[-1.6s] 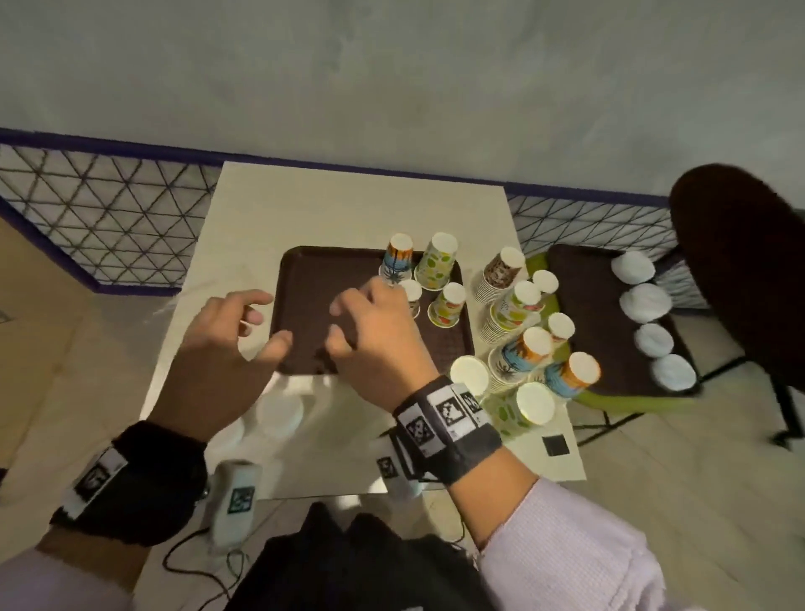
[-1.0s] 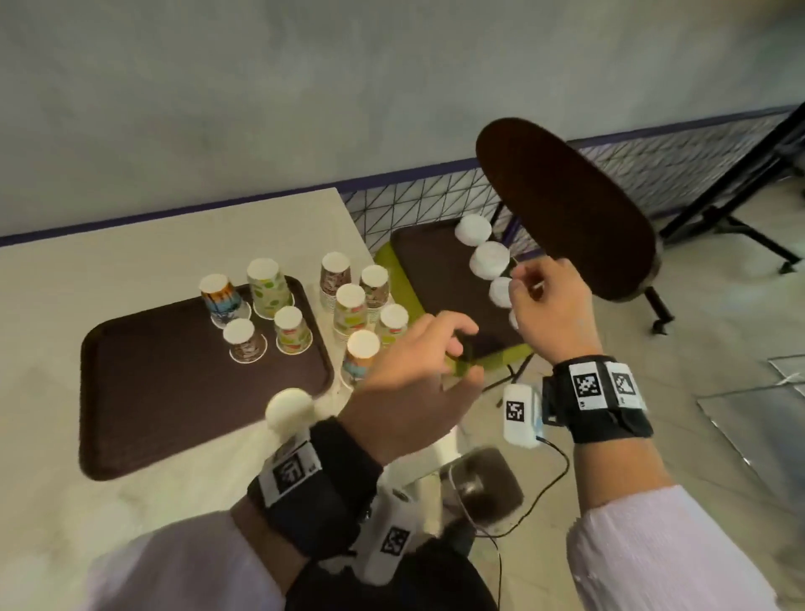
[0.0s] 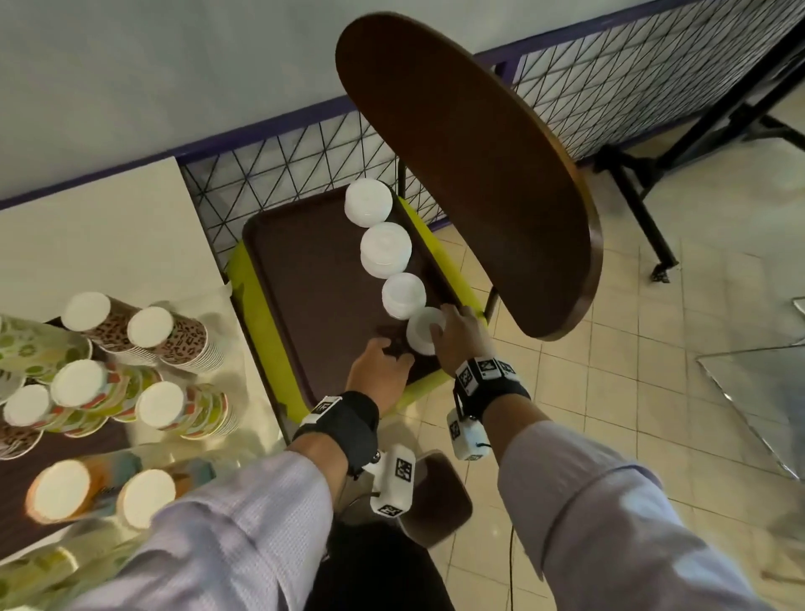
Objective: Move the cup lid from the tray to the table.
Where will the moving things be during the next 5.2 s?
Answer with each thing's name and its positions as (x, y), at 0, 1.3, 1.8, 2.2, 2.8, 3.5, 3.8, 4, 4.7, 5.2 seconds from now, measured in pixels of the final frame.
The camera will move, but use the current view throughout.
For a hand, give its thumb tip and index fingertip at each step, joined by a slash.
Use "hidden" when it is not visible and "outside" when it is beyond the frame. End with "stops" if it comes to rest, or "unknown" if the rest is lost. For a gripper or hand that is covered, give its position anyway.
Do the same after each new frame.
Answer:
stack of white cup lids: (425, 330) (352, 345) (349, 347) (347, 352) (340, 361) outside hidden hidden outside outside
stack of white cup lids: (404, 296) (399, 286) (402, 299) (409, 302) (408, 326) outside hidden hidden outside outside
left hand: (413, 355)/(393, 346) (341, 318)/(342, 336) (339, 318)/(342, 340) (335, 324)/(336, 343) (330, 329)/(334, 341) outside unknown
right hand: (435, 322)/(443, 307) (379, 289)/(421, 261) (384, 311)/(415, 274) (391, 327)/(412, 282) (405, 312)/(423, 292) outside unknown

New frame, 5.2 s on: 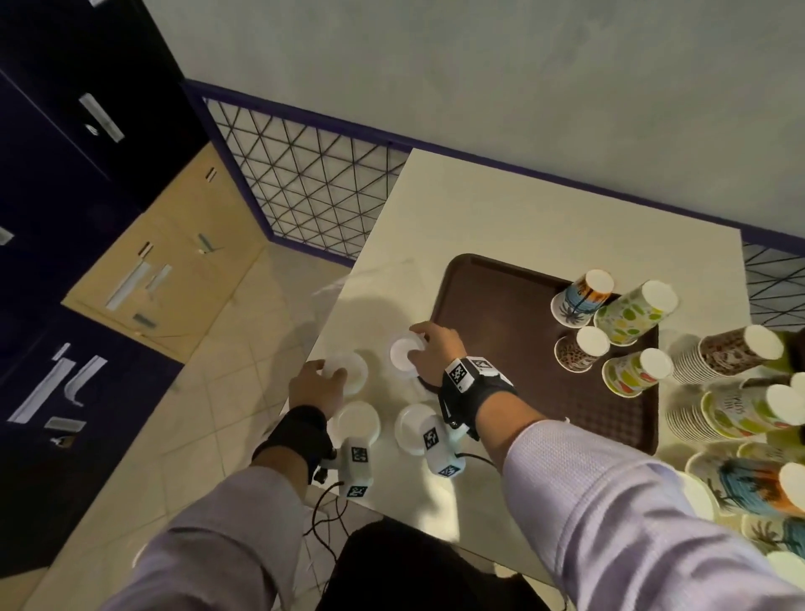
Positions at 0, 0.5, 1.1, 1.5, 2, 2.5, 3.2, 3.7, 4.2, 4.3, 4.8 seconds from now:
stack of white cup lids: (407, 354) (384, 352) (387, 356) hidden hidden hidden hidden hidden hidden hidden hidden
left hand: (344, 369)/(329, 364) (339, 368)/(323, 364) (337, 323)/(323, 311) (662, 314)/(668, 296) outside outside outside outside outside outside outside
right hand: (413, 351)/(411, 329) (397, 343)/(396, 324) (419, 337)/(416, 304) (712, 394)/(717, 343) outside outside outside outside outside outside outside

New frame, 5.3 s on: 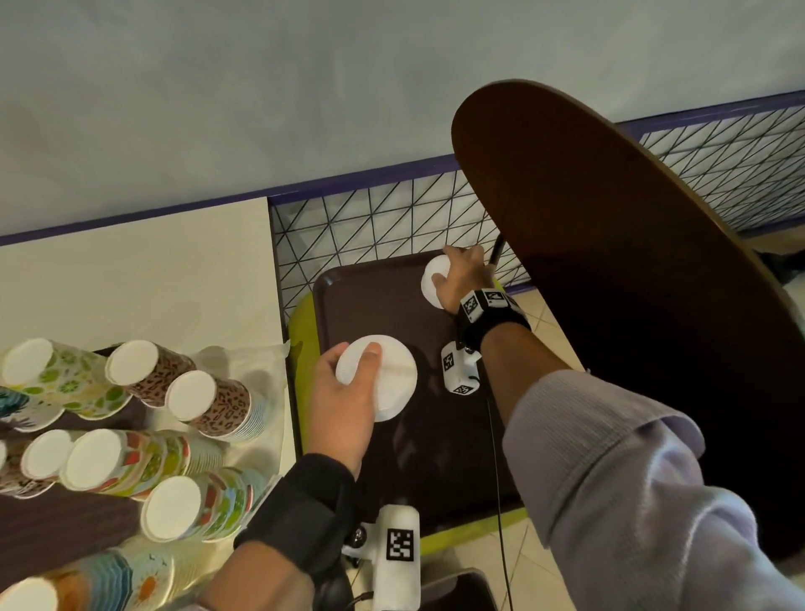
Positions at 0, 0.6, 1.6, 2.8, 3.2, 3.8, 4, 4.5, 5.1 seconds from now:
stack of large white cup lids: (377, 377) (374, 379) (278, 530) hidden hidden outside outside outside outside
stack of white cup lids: (443, 281) (438, 290) (438, 375) outside outside outside outside outside outside
left hand: (368, 343)/(347, 339) (366, 344)/(346, 339) (238, 485)/(234, 462) unknown
right hand: (437, 277)/(448, 251) (426, 294)/(454, 265) (420, 360)/(443, 323) unknown

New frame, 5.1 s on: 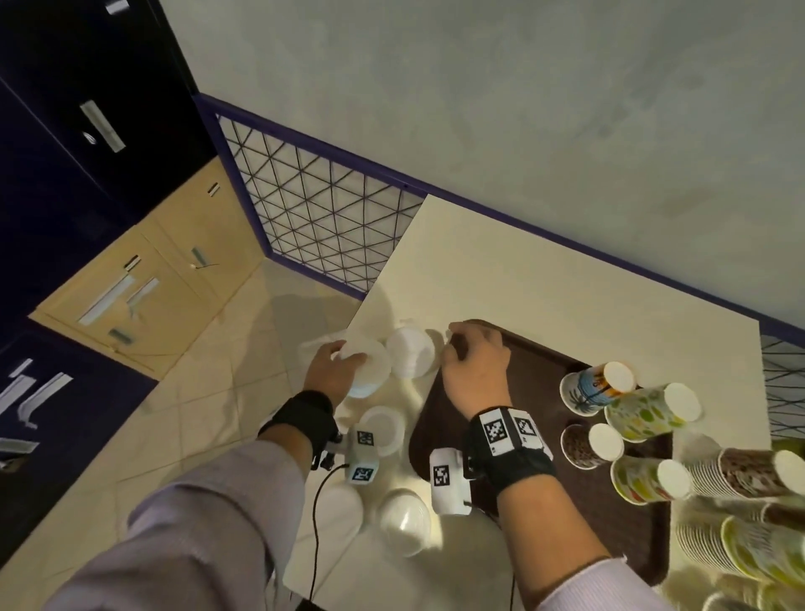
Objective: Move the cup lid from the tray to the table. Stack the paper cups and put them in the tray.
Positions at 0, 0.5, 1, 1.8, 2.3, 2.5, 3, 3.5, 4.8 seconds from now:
left hand: (363, 355)/(345, 344) (360, 363)/(339, 360) (472, 375)/(464, 339) outside/(625, 594) outside outside outside outside outside/(641, 598)
right hand: (449, 350)/(447, 331) (450, 389)/(446, 375) (538, 483)/(556, 492) outside outside outside outside outside outside

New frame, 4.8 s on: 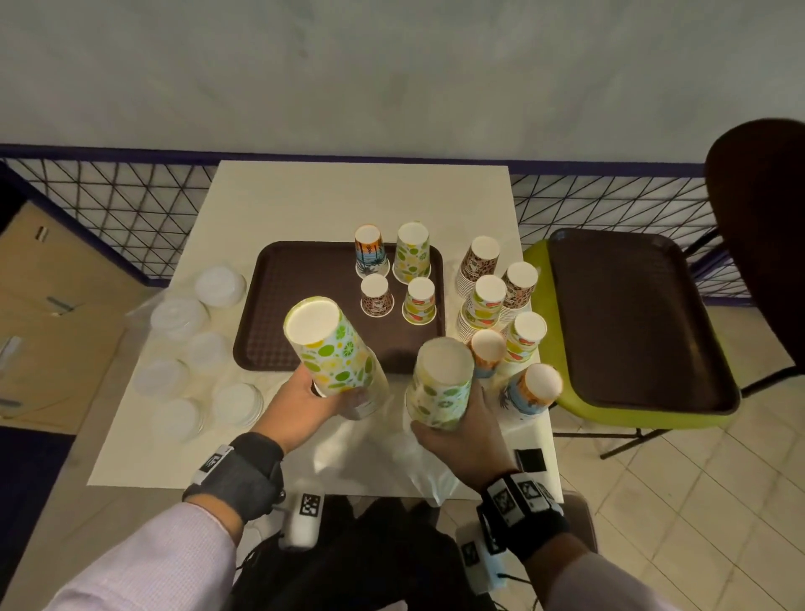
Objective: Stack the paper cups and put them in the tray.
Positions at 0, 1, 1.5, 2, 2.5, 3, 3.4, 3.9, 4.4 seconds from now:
stack of green citrus-print cups: (336, 355) (239, 240) (260, 231) (283, 223) (357, 211) (429, 143) (417, 205) (419, 195) (419, 195)
stack of green citrus-print cups: (440, 384) (433, 162) (422, 219) (416, 262) stops
left hand: (367, 391)/(353, 354) (283, 274)/(280, 248) (293, 264)/(289, 239) (317, 256)/(311, 229) (361, 283)/(347, 223) (312, 282)/(304, 257) (328, 304)/(321, 276) (422, 366)/(423, 315) (484, 395)/(481, 335)
right hand: (411, 427)/(444, 373) (394, 184)/(445, 170) (396, 226)/(440, 207) (399, 202)/(433, 180) (333, 253)/(360, 214) (397, 154)/(448, 137) (389, 221)/(440, 200) (524, 248)/(532, 227) (514, 411)/(559, 379)

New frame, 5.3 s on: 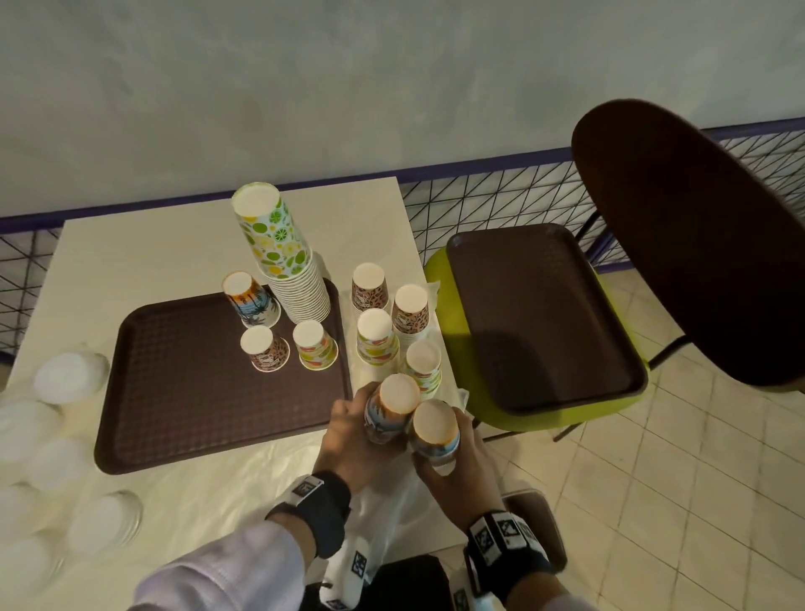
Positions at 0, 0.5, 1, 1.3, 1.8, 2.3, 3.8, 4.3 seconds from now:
stack of blue-orange beach-print cups: (391, 407) (351, 398) (181, 394) (44, 377) outside outside (198, 251) (204, 265)
stack of blue-orange beach-print cups: (435, 435) (463, 416) (353, 364) (220, 271) (166, 249) (179, 262) (239, 315) (239, 315)
left hand: (411, 444)/(383, 389) (382, 427)/(355, 385) (247, 411)/(217, 378) (129, 386)/(101, 357) (37, 370)/(21, 350) (63, 377)/(33, 348) (227, 274)/(197, 246) (235, 309)/(181, 311)
right hand: (415, 459)/(443, 408) (424, 449)/(453, 401) (317, 429)/(339, 361) (192, 327)/(211, 286) (158, 281)/(192, 231) (175, 285)/(207, 245) (341, 342)/(339, 345) (414, 358)/(443, 318)

